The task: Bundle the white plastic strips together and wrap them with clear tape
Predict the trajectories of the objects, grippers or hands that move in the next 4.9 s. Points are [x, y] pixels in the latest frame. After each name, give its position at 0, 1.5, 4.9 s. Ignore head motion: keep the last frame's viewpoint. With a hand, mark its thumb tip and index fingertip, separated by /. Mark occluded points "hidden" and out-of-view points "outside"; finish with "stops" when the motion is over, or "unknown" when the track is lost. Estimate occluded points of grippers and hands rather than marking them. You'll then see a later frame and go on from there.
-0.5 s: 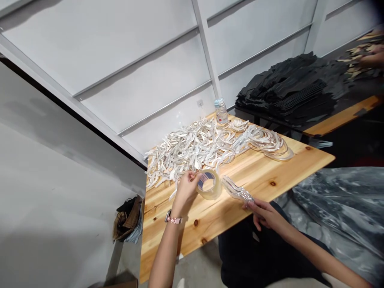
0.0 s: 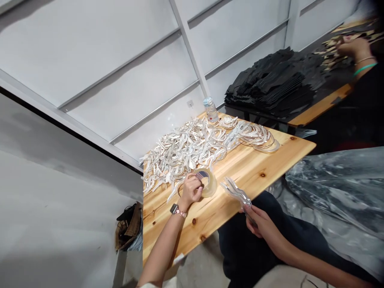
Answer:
roll of clear tape: [205, 182] [222, 176] [219, 176]
left hand: [202, 184]/[200, 191] [236, 161]/[226, 166] [224, 177]/[226, 177]

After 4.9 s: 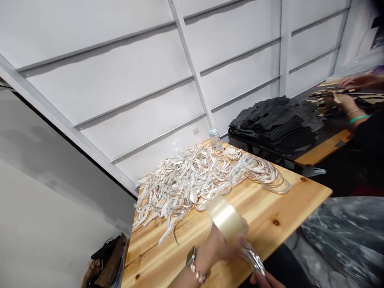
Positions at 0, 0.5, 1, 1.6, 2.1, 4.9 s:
roll of clear tape: [227, 219] [218, 216] [211, 214] [210, 210] [230, 225] [263, 244]
bundle of shiny white plastic strips: hidden [254, 251] [271, 215] [254, 234] [253, 257] [298, 283]

